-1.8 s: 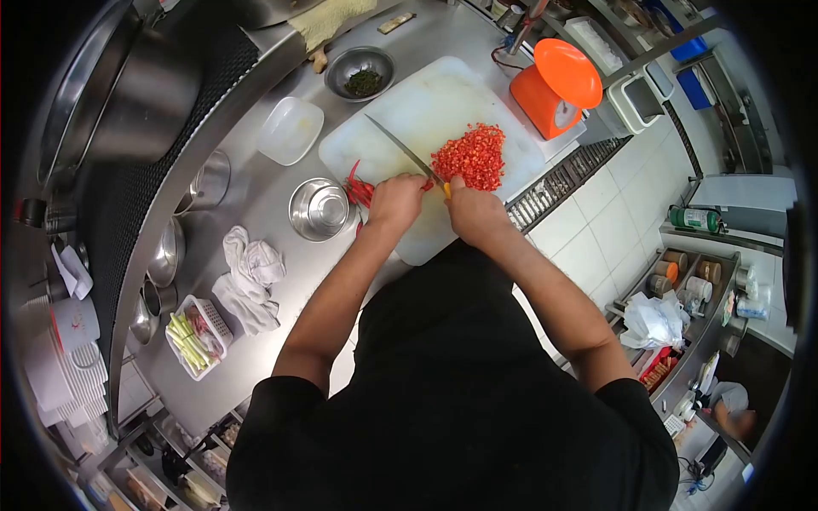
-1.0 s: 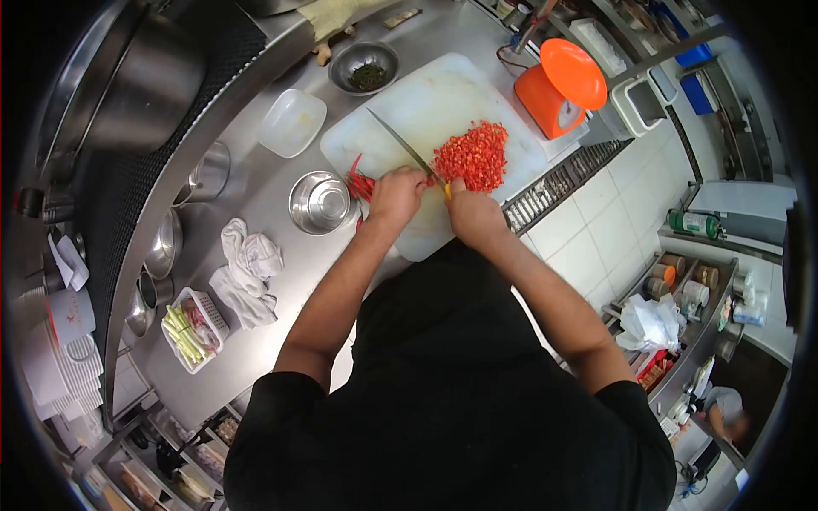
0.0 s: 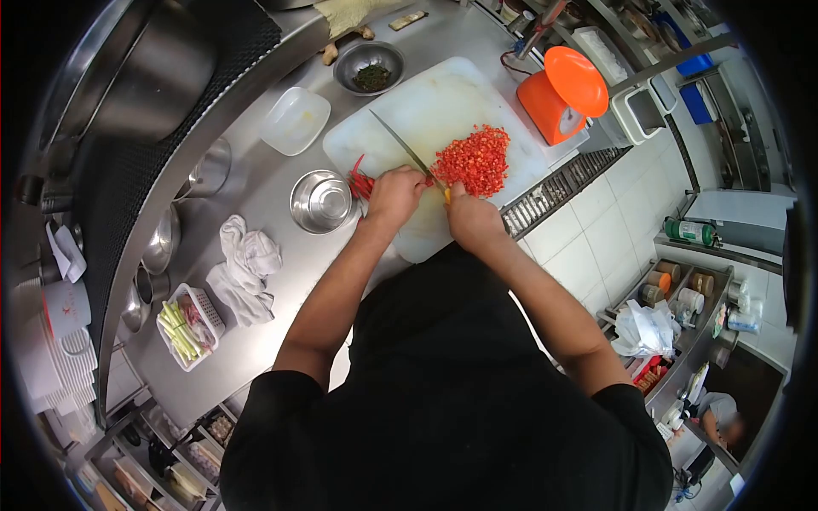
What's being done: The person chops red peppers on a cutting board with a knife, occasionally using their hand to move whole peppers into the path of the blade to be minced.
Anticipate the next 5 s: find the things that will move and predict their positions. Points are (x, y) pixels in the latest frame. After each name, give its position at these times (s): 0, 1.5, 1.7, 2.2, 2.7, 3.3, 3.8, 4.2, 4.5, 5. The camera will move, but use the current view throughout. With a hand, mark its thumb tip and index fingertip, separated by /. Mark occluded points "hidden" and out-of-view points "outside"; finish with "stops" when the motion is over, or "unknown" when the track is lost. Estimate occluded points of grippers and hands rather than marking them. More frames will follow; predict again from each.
yellow-handled kitchen knife: (412, 153) (411, 154) (408, 155) (440, 162) stops
small bunch of red chili peppers: hidden hidden hidden hidden hidden hidden (404, 212) (428, 196) (427, 203) (433, 186)
left hand: (423, 184)/(421, 180) (420, 187)/(419, 185) (421, 187)/(420, 186) (420, 186)/(416, 184) (367, 73)/(362, 69) (391, 202)/(389, 201) (406, 219)/(394, 218) (424, 200)/(419, 198) (426, 219)/(418, 215) (437, 184)/(421, 182)
right hand: (456, 207)/(461, 198) (448, 208)/(458, 197) (445, 211)/(456, 200) (471, 215)/(486, 205) (470, 214)/(485, 208) unknown

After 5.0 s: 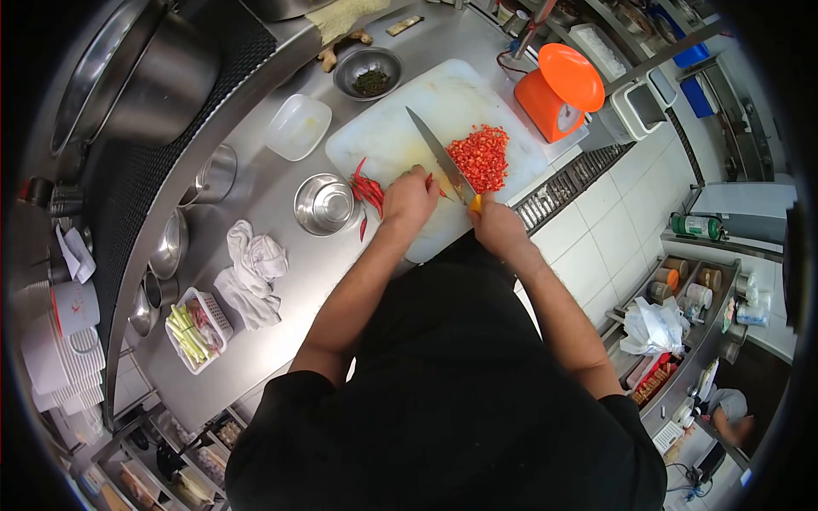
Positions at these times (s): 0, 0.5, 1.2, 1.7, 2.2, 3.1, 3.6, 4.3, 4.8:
yellow-handled kitchen knife: (444, 157) (444, 158) (433, 162) (430, 156) (430, 157) (425, 155) stops
right hand: (471, 214)/(488, 205) (472, 214)/(486, 205) (468, 214)/(482, 205) (465, 206)/(479, 197) (463, 208)/(477, 199) (456, 207)/(471, 198) stops

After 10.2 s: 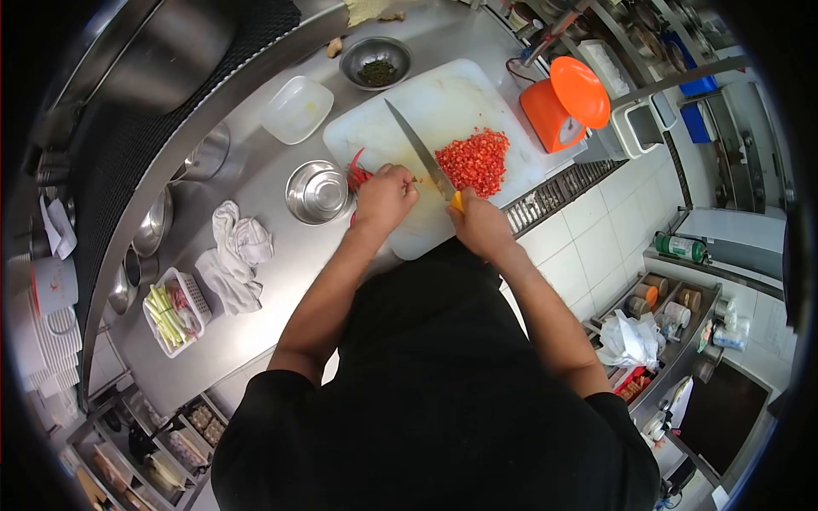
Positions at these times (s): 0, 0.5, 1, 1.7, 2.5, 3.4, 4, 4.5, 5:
yellow-handled kitchen knife: (426, 156) (442, 159) (443, 156) (441, 158) (427, 146) (424, 147) (421, 145) stops
red chili pepper: hidden hidden hidden (403, 172) (424, 182) stops
left hand: (411, 186)/(405, 182) (381, 63)/(375, 61) (379, 136)/(383, 131) (387, 169)/(390, 164) (412, 186)/(412, 184) (416, 185)/(413, 186) stops
right hand: (450, 211)/(467, 202) (466, 214)/(483, 208) (465, 213)/(483, 209) (466, 213)/(481, 204) (453, 197)/(467, 191) (448, 200)/(463, 193) (445, 196)/(462, 189) (441, 202)/(457, 196) (442, 200)/(454, 192)

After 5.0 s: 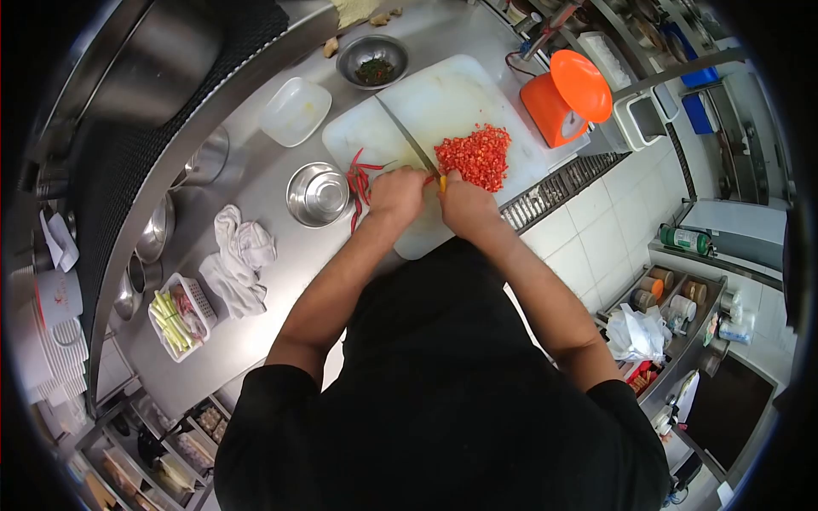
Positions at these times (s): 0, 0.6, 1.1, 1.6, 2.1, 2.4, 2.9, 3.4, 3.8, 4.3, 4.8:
yellow-handled kitchen knife: (414, 143) (413, 145) (412, 146) (414, 149) (412, 151) (413, 156) (406, 152) (405, 152) (405, 154) (407, 154) (435, 152)
left hand: (419, 187)/(421, 186) (419, 187)/(419, 186) (419, 188)/(419, 184) (421, 187)/(419, 185) (415, 191)/(414, 188) (415, 190)/(413, 189) (416, 188)/(413, 191) (414, 188)/(414, 188) (415, 190)/(414, 191) (416, 191)/(414, 191) (391, 77)/(387, 72)
right hand: (444, 199)/(456, 191) (440, 202)/(456, 197) (440, 202)/(455, 193) (441, 203)/(458, 193) (442, 207)/(459, 197) (442, 211)/(459, 201) (434, 208)/(451, 200) (434, 205)/(450, 198) (434, 210)/(451, 201) (434, 209)/(452, 200) (458, 209)/(477, 205)

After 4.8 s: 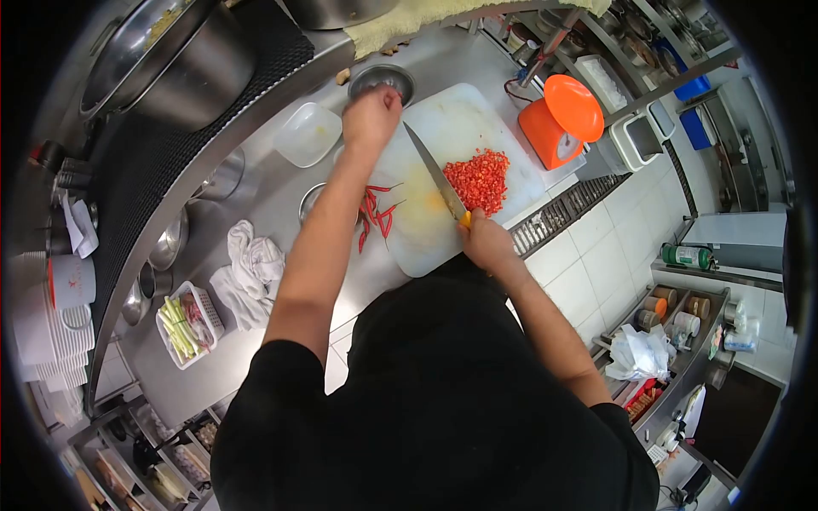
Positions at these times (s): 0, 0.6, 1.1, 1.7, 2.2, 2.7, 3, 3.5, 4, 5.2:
yellow-handled kitchen knife: (438, 175) (441, 176) (441, 175) (430, 175) (425, 170) (424, 168) (421, 168) (423, 173) stops
red chili pepper: (380, 188) (406, 193) (431, 198) (429, 207) stops
left hand: (398, 104)/(394, 100) (380, 187)/(384, 184) (430, 204)/(427, 197) (415, 213)/(416, 211) (417, 212)/(417, 211) (417, 213)/(418, 213) (417, 211)/(417, 214) (419, 213)/(418, 212) stops
right hand: (460, 228)/(477, 224) (460, 227)/(477, 224) (461, 228)/(478, 223) (455, 228)/(469, 221) (450, 223)/(464, 216) (451, 220)/(463, 212) (448, 217)/(460, 210) (452, 223)/(466, 215) (447, 224)/(461, 216) (448, 227)/(460, 219)

